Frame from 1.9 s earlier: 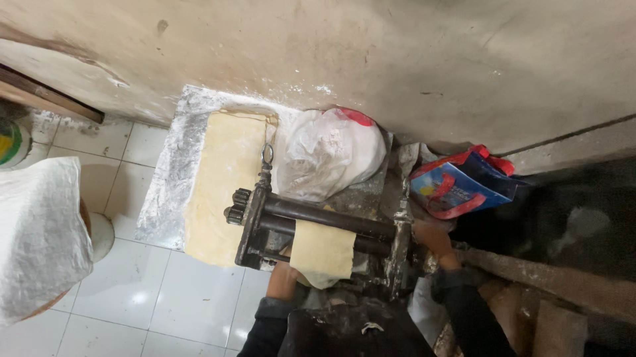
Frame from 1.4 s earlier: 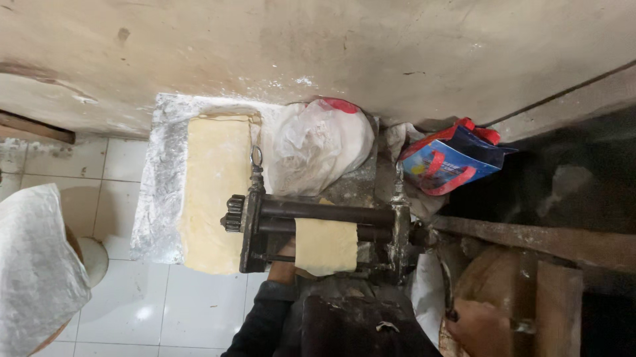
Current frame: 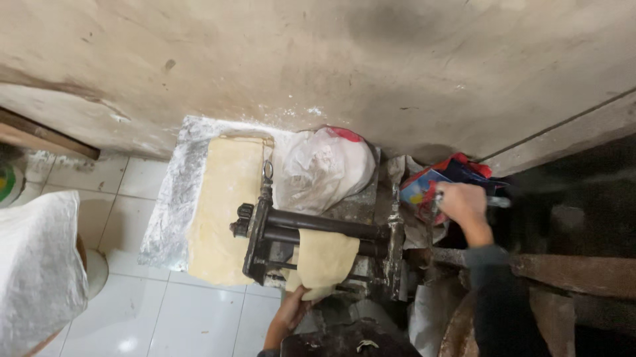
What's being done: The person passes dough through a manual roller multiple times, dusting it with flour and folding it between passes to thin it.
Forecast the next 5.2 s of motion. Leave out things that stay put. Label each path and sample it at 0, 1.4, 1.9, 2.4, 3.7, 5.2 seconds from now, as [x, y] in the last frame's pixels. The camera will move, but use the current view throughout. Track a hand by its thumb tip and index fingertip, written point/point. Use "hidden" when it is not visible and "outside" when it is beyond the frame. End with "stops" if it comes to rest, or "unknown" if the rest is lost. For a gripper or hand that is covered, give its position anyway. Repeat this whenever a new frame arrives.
thin pale dough sheet: [324, 261] [311, 282] [312, 274] [312, 280] [142, 337] [223, 200]
metal roller crank handle: [467, 200] [497, 322] [430, 258] [511, 279] hidden hidden
left hand: [307, 283]/[316, 280] [301, 308]/[306, 304] [301, 299]/[311, 293] [302, 303]/[310, 298] [148, 327]/[157, 316] [213, 152]/[206, 146]
right hand: [442, 195]/[442, 195] [458, 295]/[472, 305] [407, 251]/[413, 253] [475, 253]/[482, 266] [187, 321]/[189, 309] [332, 161]/[331, 156]

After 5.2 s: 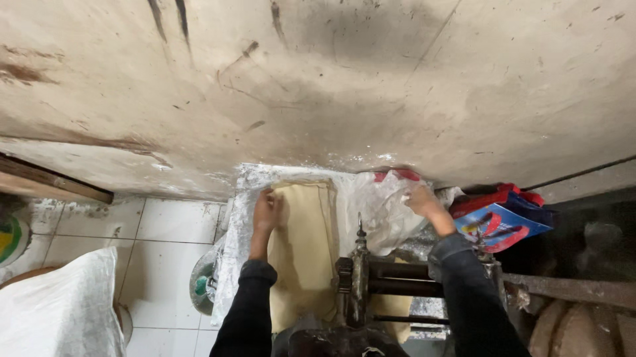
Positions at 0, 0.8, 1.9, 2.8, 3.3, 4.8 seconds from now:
folded pale dough strip: [394, 309] [394, 309] [394, 309] [381, 308] [380, 302] [407, 314]
left hand: [282, 198]/[272, 192] [231, 301]/[232, 294] [201, 328]/[203, 320] [279, 333]/[284, 325] outside [409, 300]/[411, 290]
right hand: [405, 200]/[403, 195] [303, 196]/[307, 186] [290, 273]/[296, 252] [391, 290]/[408, 280] [402, 294]/[405, 285] [417, 295]/[420, 278]

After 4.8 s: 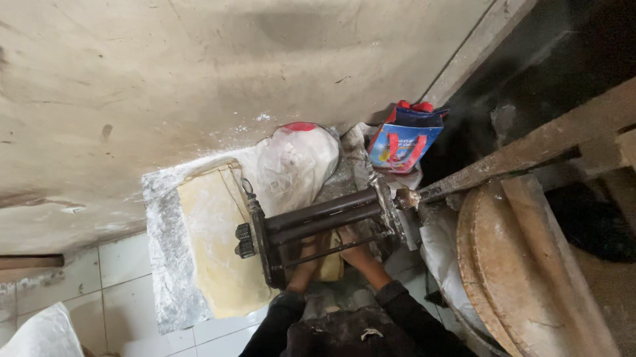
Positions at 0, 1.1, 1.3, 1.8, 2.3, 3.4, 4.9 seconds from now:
folded pale dough strip: [331, 258] [331, 261] [330, 260] [331, 259] [330, 270] [336, 199] [342, 222]
metal roller crank handle: hidden hidden hidden hidden hidden [422, 220] [426, 136]
left hand: [328, 245]/[327, 236] [325, 243]/[327, 239] [325, 258]/[323, 255] [326, 247]/[327, 235] [326, 295]/[326, 283] [319, 189]/[314, 181] [349, 211]/[346, 192]
right hand: [340, 239]/[337, 222] [326, 221]/[329, 211] [331, 214]/[331, 209] [331, 223]/[336, 210] [337, 226]/[342, 212] [406, 221]/[416, 219] [415, 149]/[397, 142]

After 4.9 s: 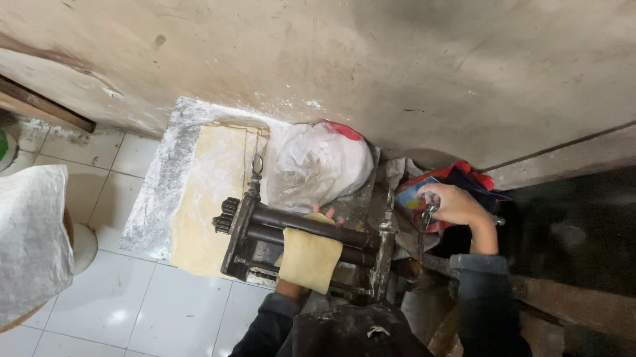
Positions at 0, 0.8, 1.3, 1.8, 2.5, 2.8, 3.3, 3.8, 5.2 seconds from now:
folded pale dough strip: [310, 256] [307, 265] [312, 258] [311, 261] [308, 260] [313, 263] [322, 253] [324, 263] [324, 242]
metal roller crank handle: [452, 208] [428, 222] [411, 300] [483, 315] [423, 342] [490, 253] [453, 338] [418, 248] [416, 225]
left hand: [330, 239]/[338, 221] [324, 243]/[324, 230] [295, 245]/[301, 239] [295, 248]/[298, 238] [292, 249]/[292, 231] [294, 254]/[294, 237] [304, 243]/[307, 230] [304, 245]/[305, 231] [311, 245]/[311, 233]
right hand: [434, 214]/[420, 196] [411, 219]/[413, 215] [384, 300]/[396, 301] [464, 298]/[465, 315] [400, 323]/[406, 331] [459, 230]/[468, 247] [424, 325]/[444, 332] [392, 245]/[399, 248] [407, 214]/[411, 217]

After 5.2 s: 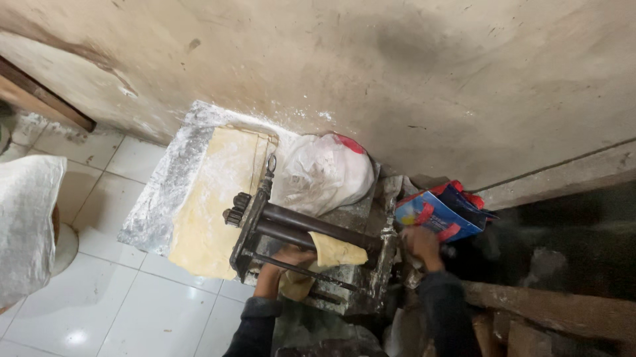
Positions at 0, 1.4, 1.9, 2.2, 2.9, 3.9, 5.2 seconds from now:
folded pale dough strip: [328, 254] [322, 268] [317, 286] [315, 293] [158, 265] [203, 216] [207, 216]
metal roller crank handle: [416, 241] [485, 236] [412, 334] [405, 340] hidden hidden hidden
left hand: [315, 256]/[315, 245] [323, 295]/[327, 289] [323, 321]/[329, 309] [321, 326]/[314, 325] [138, 270]/[169, 212] [182, 246]/[186, 255] [199, 168]/[197, 162]
right hand: [408, 230]/[411, 233] [459, 217]/[460, 221] [391, 340]/[407, 340] [386, 345]/[392, 328] [171, 268]/[171, 242] [207, 262]/[213, 251] [218, 243]/[227, 230]

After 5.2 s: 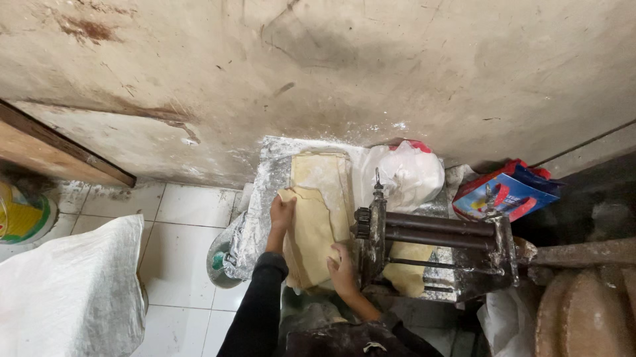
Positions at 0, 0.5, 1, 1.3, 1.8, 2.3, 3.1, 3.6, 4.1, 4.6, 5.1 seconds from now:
folded pale dough strip: [312, 236] [311, 232] [291, 263] [311, 248] [442, 204] [455, 194] [442, 263] [417, 260] [394, 250] [403, 265] [413, 267]
metal roller crank handle: hidden hidden hidden hidden hidden [524, 306] [591, 201] [505, 225] [617, 309] [508, 235] [626, 239]
left hand: [295, 193]/[288, 187] [312, 257]/[305, 237] [261, 253]/[293, 249] [271, 231]/[297, 218] [428, 194]/[442, 191] [448, 170]/[455, 167] [443, 297]/[439, 293] [399, 255]/[400, 251] [377, 280]/[377, 280] [401, 288]/[402, 283] [419, 297]/[415, 284]
right hand: [329, 259]/[334, 246] [330, 272]/[334, 269] [299, 279]/[297, 267] [357, 281]/[356, 274] [550, 244]/[548, 233] [505, 299]/[521, 304] [558, 200]/[557, 196] [493, 226]/[489, 225] [576, 303]/[593, 310] [493, 228]/[495, 228] [586, 220]/[592, 234]

